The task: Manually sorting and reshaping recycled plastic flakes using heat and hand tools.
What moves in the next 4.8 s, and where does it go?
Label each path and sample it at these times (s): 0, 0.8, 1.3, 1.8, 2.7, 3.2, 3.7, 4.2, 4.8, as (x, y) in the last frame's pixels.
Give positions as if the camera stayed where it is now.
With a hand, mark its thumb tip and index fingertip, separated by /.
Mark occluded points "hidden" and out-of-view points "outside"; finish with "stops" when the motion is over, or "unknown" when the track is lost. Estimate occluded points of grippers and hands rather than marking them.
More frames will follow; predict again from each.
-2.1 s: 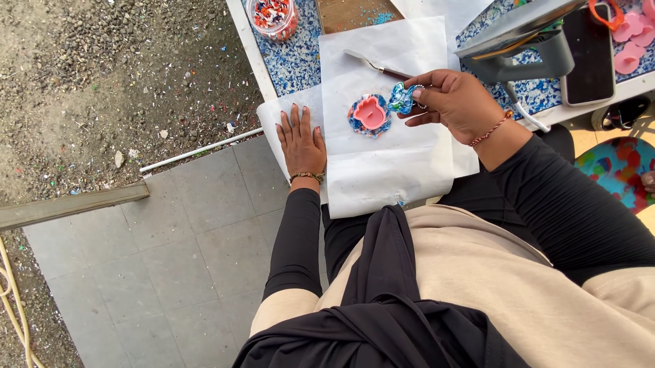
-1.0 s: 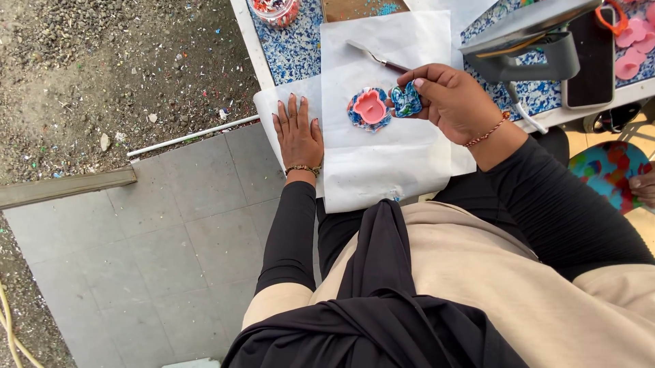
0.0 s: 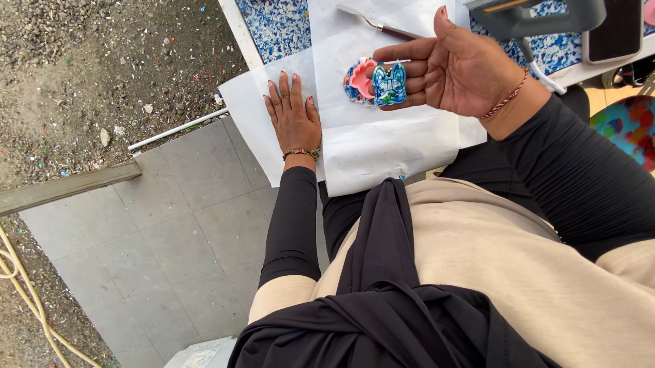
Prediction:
blue-green marbled plastic charm: (390, 86) (387, 85) outside hidden hidden hidden hidden hidden hidden
pink cutter on multicolored melted plastic: (362, 81) (362, 81) (362, 81) (362, 81) (362, 81) (362, 81) (362, 81) (362, 81) (346, 39)
left hand: (309, 101)/(295, 76) (308, 100)/(295, 76) (311, 102)/(297, 77) (310, 105)/(296, 82) (325, 138)/(318, 104) outside/(235, 353) (235, 362)/(205, 275) (360, 105)/(318, 58) (369, 113)/(333, 65)
right hand: (441, 8)/(377, 56) (432, 18)/(380, 58) outside outside (372, 360)/(306, 285) outside (516, 205)/(470, 182) (393, 64)/(388, 55) (370, 56)/(364, 53)

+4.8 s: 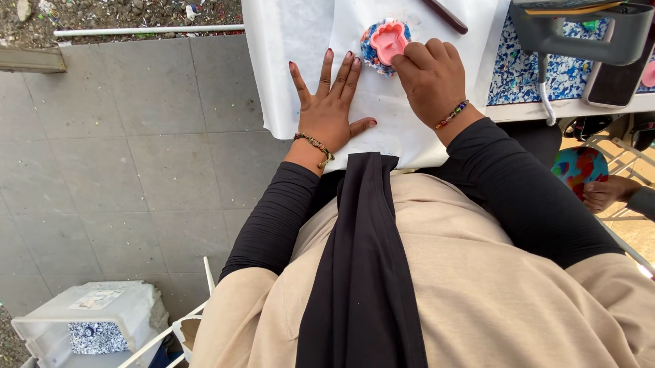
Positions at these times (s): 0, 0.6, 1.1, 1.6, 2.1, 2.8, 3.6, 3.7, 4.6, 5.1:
pink cutter on multicolored melted plastic: (387, 44) (387, 50) (391, 58) (392, 51) (393, 53) (391, 58) (389, 91) (380, 97) stops
white parchment sheet with blue stain: (394, 72) (394, 72) (394, 77) (399, 70) (399, 69) (389, 74) (406, 101) (406, 104) (405, 123) (405, 123)
left hand: (377, 125)/(356, 60) (360, 90)/(330, 45) (364, 72)/(353, 52) (363, 67)/(357, 52) (367, 71)/(363, 57) (363, 75)/(360, 64) (347, 68)/(346, 58) (346, 69)/(338, 49) (267, 219)/(263, 215) (301, 182)/(300, 173)
right hand: (401, 69)/(396, 64) (403, 74)/(399, 68) (426, 55)/(425, 39) (429, 59)/(441, 30) (380, 68)/(396, 20) (388, 60)/(398, 21) (396, 94)/(407, 57) (406, 101)/(416, 67) (456, 154)/(454, 146) (438, 145)/(434, 137)

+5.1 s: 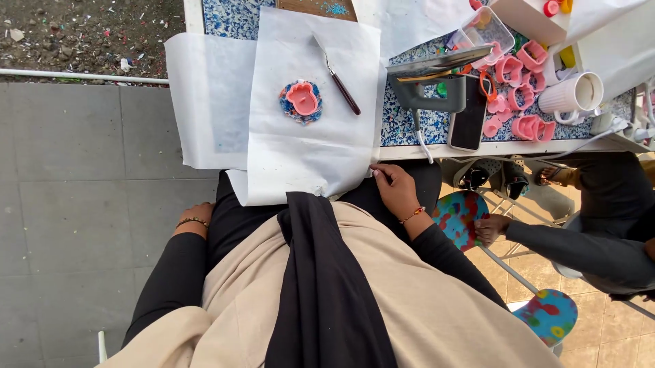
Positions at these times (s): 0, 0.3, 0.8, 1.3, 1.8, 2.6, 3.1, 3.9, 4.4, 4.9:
pink cutter on multicolored melted plastic: (301, 100) (301, 100) (301, 100) (301, 100) (330, 104) (324, 103) stops
palette knife with dark handle: (334, 76) (334, 76) (334, 76) (383, 127) (362, 140) (360, 143) (371, 135) (366, 131) (360, 108) (383, 121)
plain white parchment sheet: (213, 102) (213, 102) (213, 102) (213, 102) (213, 102) (213, 102) (213, 102) (213, 102) (213, 102) (248, 130)
left hand: (253, 219)/(253, 211) (232, 205)/(232, 194) (258, 160)/(254, 141) (337, 191)/(353, 153) (330, 188)/(351, 153) (330, 187)/(351, 149) (346, 179)/(359, 140) (348, 175)/(363, 141) (348, 173)/(365, 141) (296, 150)/(291, 117)
right hand: (376, 170)/(373, 164) (381, 170)/(379, 165) (367, 121)/(369, 96) (384, 143)/(384, 122) (363, 154)/(358, 132) (362, 164)/(358, 135) (374, 149)/(367, 129) (372, 144)/(363, 126) (365, 124)/(358, 104) (385, 137)/(381, 119)

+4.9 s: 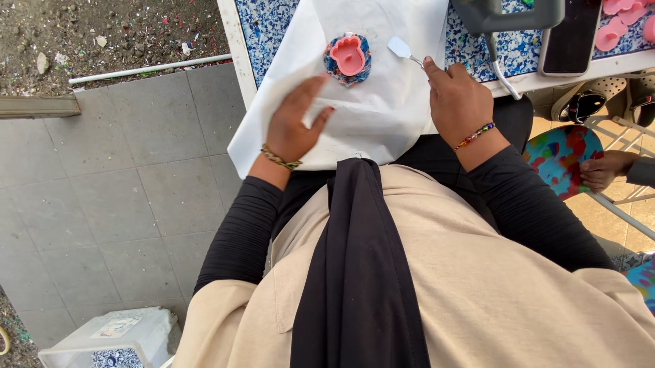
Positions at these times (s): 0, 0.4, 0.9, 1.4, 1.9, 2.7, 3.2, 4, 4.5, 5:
pink cutter on multicolored melted plastic: (348, 57) (348, 57) (348, 57) (348, 57) (336, 55) (345, 59) (345, 59) (345, 59) (354, 25) (353, 29)
palette knife with dark handle: (424, 64) (426, 67) (421, 96) (404, 94) (392, 77) (383, 62) (401, 60) (422, 82) (419, 86) (429, 100)
white parchment sheet with blue stain: (368, 70) (368, 70) (367, 65) (356, 67) (359, 67) (359, 67) (359, 67) (359, 65) (349, 49) (346, 48)
plain white parchment sheet: (278, 97) (234, 74) (239, 68) stops
left hand: (331, 112)/(321, 76) (333, 102)/(293, 51) (337, 106)/(315, 28) (380, 104)/(308, 51) (377, 111)/(309, 54) (374, 116)/(312, 52) (375, 117)/(312, 51) (327, 125)/(344, 101) (315, 60)/(327, 59) (370, 135)/(378, 94)
right hand: (432, 83)/(426, 61) (433, 86)/(428, 64) (426, 114)/(424, 90) (412, 110)/(405, 90) (402, 87)/(396, 72) (400, 89)/(390, 57) (411, 92)/(402, 59) (434, 107)/(427, 75) (431, 115)/(424, 82) (437, 125)/(435, 91)

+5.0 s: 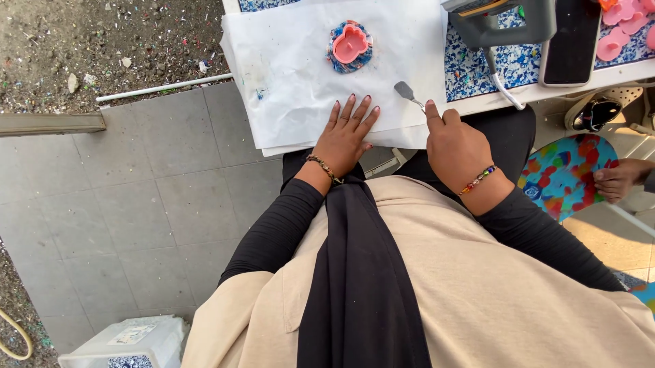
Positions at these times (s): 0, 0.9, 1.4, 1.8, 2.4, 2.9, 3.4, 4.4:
pink cutter on multicolored melted plastic: (350, 46) (348, 51) (346, 56) (346, 56) (346, 56) (346, 56) (345, 56) (344, 65)
palette knife with dark handle: (425, 109) (396, 84) (402, 103) (394, 90) (402, 77) (401, 58) (396, 92) (385, 112)
left hand: (370, 144)/(376, 106) (386, 148)/(399, 114) (386, 147)/(395, 112) (381, 146)/(396, 111) (381, 146)/(397, 111) (384, 145)/(397, 112) (384, 148)/(397, 110) (369, 145)/(371, 120)
right hand: (433, 133)/(430, 100) (408, 104)/(400, 75) (411, 126)/(404, 100) (408, 114)/(396, 85) (415, 100)/(404, 73) (412, 79)/(401, 55) (406, 110)/(398, 89) (399, 135)/(389, 106)

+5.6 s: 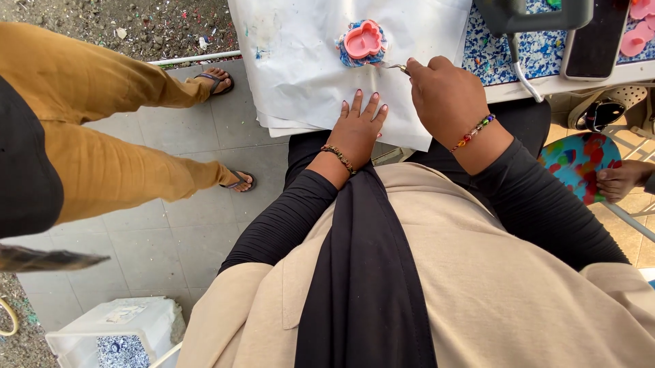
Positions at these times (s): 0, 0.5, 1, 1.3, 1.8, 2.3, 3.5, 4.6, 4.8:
palette knife with dark handle: (404, 68) (400, 93) (397, 84) (409, 73) (406, 100) (395, 97) (410, 83) (415, 80) (408, 104)
left hand: (378, 134)/(385, 106) (375, 127)/(386, 105) (379, 130)/(386, 106) (378, 129)/(386, 106) (377, 101)/(338, 64) (389, 111)/(322, 56) stops
right hand: (414, 81)/(410, 64) (411, 119)/(405, 91) (414, 115)/(405, 80) (418, 94)/(416, 67) (413, 123)/(411, 99) (406, 122)/(399, 93) (418, 107)/(415, 82) (425, 99)/(419, 76) (418, 118)/(412, 97)

